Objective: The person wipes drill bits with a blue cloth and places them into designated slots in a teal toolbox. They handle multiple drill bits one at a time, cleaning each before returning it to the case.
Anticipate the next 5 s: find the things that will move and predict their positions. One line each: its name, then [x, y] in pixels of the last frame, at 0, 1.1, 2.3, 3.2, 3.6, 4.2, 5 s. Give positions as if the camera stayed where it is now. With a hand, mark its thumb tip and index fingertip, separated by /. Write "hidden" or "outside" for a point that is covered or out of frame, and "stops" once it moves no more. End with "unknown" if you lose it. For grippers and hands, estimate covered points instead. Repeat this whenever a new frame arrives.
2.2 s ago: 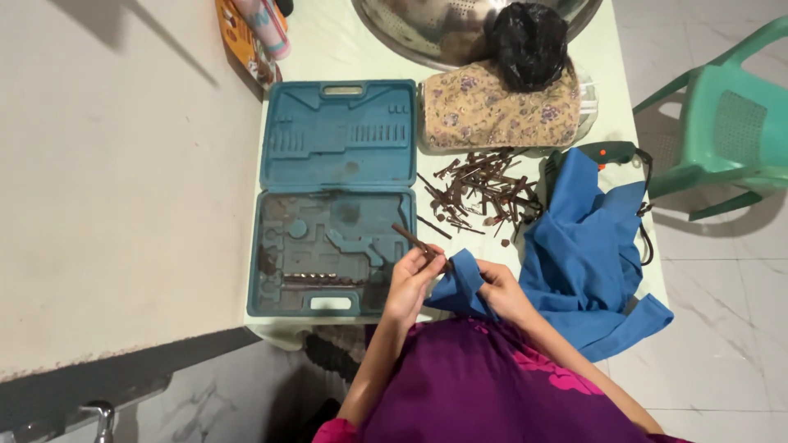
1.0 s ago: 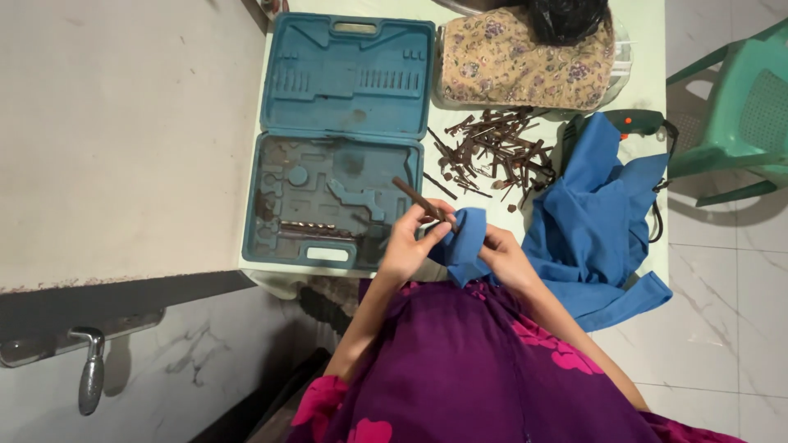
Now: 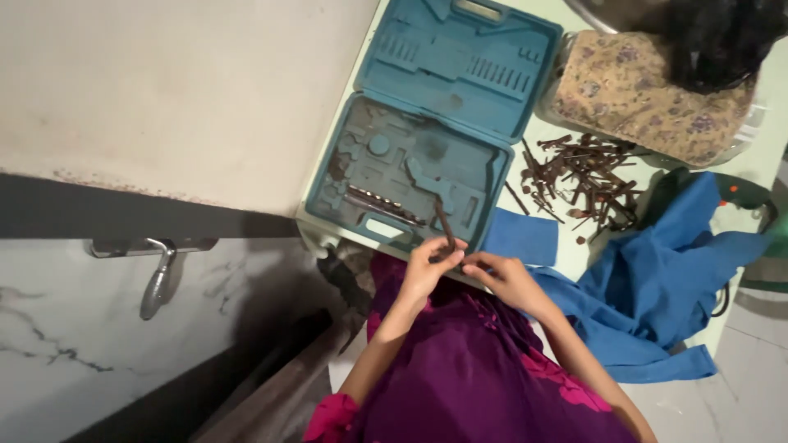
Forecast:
thick rusty drill bit: [448, 230] [402, 206] [387, 198] [382, 203] stops
left hand: [464, 256]/[463, 245] [367, 207]/[373, 183] [348, 203]/[356, 184] [347, 205]/[357, 184] [349, 208]/[355, 182] [349, 208]/[353, 183] [355, 210]/[356, 186]
right hand: [470, 270]/[467, 263] [429, 223]/[431, 218] [424, 212]/[423, 193] [410, 212]/[410, 202] [410, 212]/[411, 200] [425, 220]/[425, 207] [420, 215]/[421, 208]

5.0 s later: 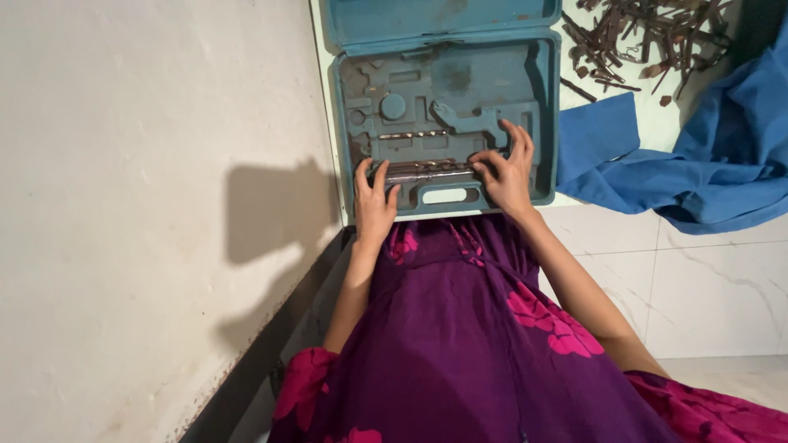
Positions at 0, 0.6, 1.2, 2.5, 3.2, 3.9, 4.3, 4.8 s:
shiny spiral drill bit: [414, 134] [414, 134] [411, 135] [413, 161] stops
right hand: [472, 162]/[472, 156] [467, 164]/[468, 158] [442, 138]/[439, 131] [442, 160]/[443, 160] stops

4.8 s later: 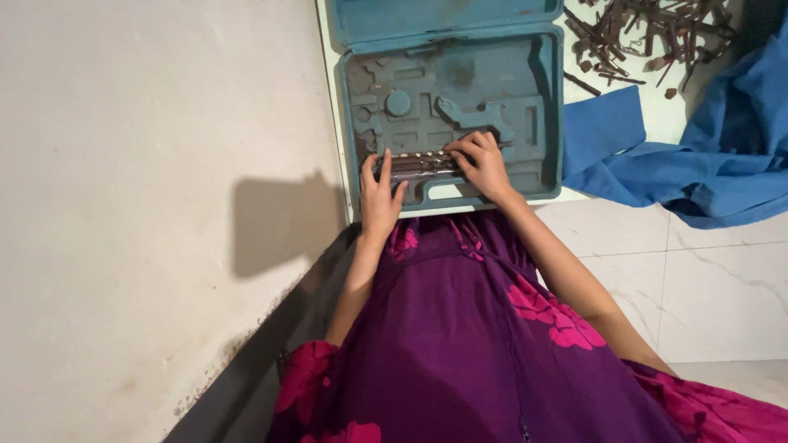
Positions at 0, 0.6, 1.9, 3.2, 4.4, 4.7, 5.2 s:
right hand: [452, 154]/[448, 148] [453, 155]/[447, 149] [489, 160]/[487, 150] stops

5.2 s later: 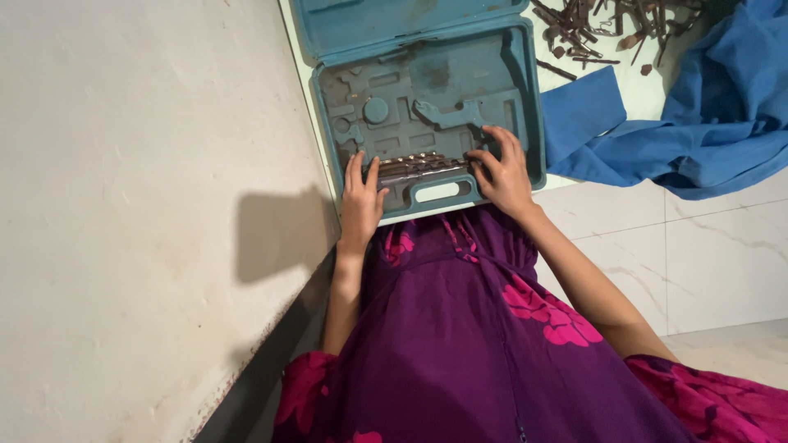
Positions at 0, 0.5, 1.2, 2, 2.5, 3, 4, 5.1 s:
left hand: [387, 189]/[377, 159] [390, 191]/[373, 150] [421, 174]/[399, 147] [588, 11]/outside outside outside [647, 58]/[661, 16] [583, 36]/[586, 2]
right hand: [472, 162]/[468, 152] [474, 164]/[470, 155] [527, 152]/[546, 120] [708, 97]/[775, 46] [701, 102]/[775, 50] [688, 108]/[748, 59] [698, 102]/[757, 52] [699, 109]/[759, 58]

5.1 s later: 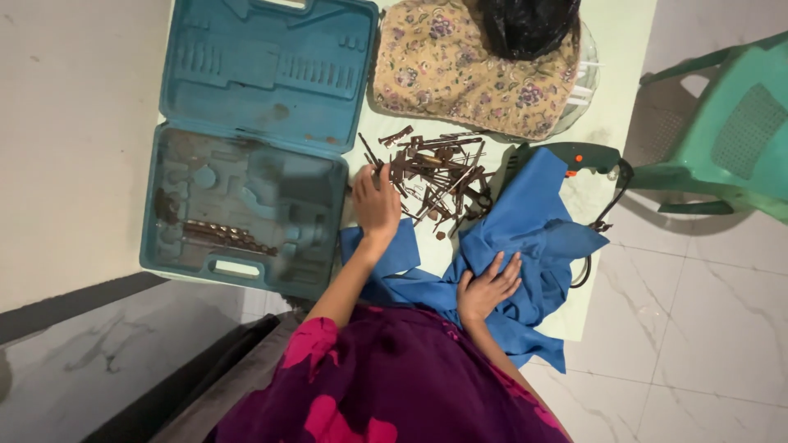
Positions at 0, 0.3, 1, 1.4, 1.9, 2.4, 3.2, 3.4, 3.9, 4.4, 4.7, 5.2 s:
blue cloth: [511, 256] [511, 256] [511, 256] [511, 256] [511, 256] [511, 256] [511, 256] [511, 256] [516, 257] [516, 264] [508, 270] [498, 269]
slim dark drill bit: hidden hidden hidden hidden hidden hidden hidden hidden [364, 265] [344, 301] [359, 334] [368, 359]
left hand: [390, 185]/[389, 163] [393, 189]/[385, 168] [428, 199]/[424, 173] [444, 188]/[435, 160] [434, 141]/[432, 140] [437, 135]/[434, 136] [435, 152]/[434, 139] [424, 161]/[418, 149] [336, 282]/[344, 290] [320, 324]/[330, 327] [328, 353]/[332, 356] [333, 369]/[338, 372]
right hand: [472, 272]/[502, 251] [472, 272]/[502, 251] [472, 274]/[502, 252] [472, 272]/[501, 252] [472, 273]/[501, 252] [472, 276]/[502, 256] [466, 317]/[501, 303] [428, 316]/[461, 299] [374, 304]/[398, 285] [384, 322]/[382, 303] [381, 363]/[380, 328] [365, 381]/[364, 356]

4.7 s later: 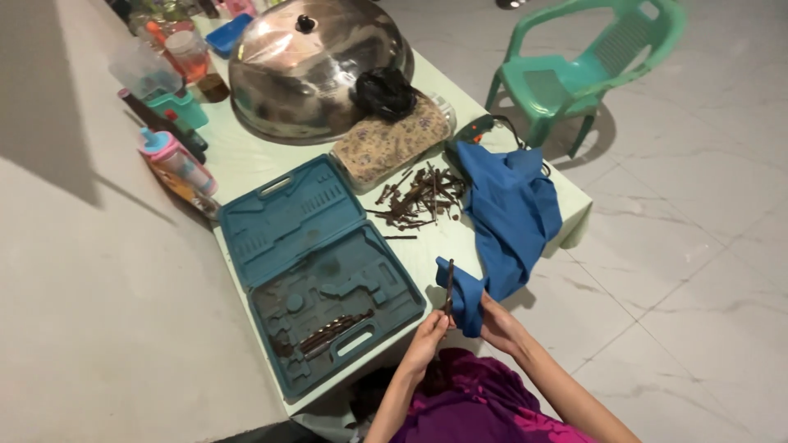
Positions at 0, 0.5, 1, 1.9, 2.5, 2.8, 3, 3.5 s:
slim dark drill bit: [449, 288] [470, 299] hidden hidden [421, 321] [418, 318] [417, 315] hidden
left hand: [446, 319]/[452, 324] [459, 328]/[466, 332] [463, 323]/[459, 305] [444, 346]/[445, 336] [416, 332]/[426, 339] [411, 336]/[417, 347] [412, 335]/[416, 346] [419, 326]/[426, 309]
right hand: [481, 296]/[463, 287] [482, 309]/[473, 312] [477, 310]/[457, 322] [433, 318]/[438, 325] [415, 289]/[412, 304] [415, 272]/[407, 279] [421, 267]/[409, 282] [438, 294]/[429, 281]

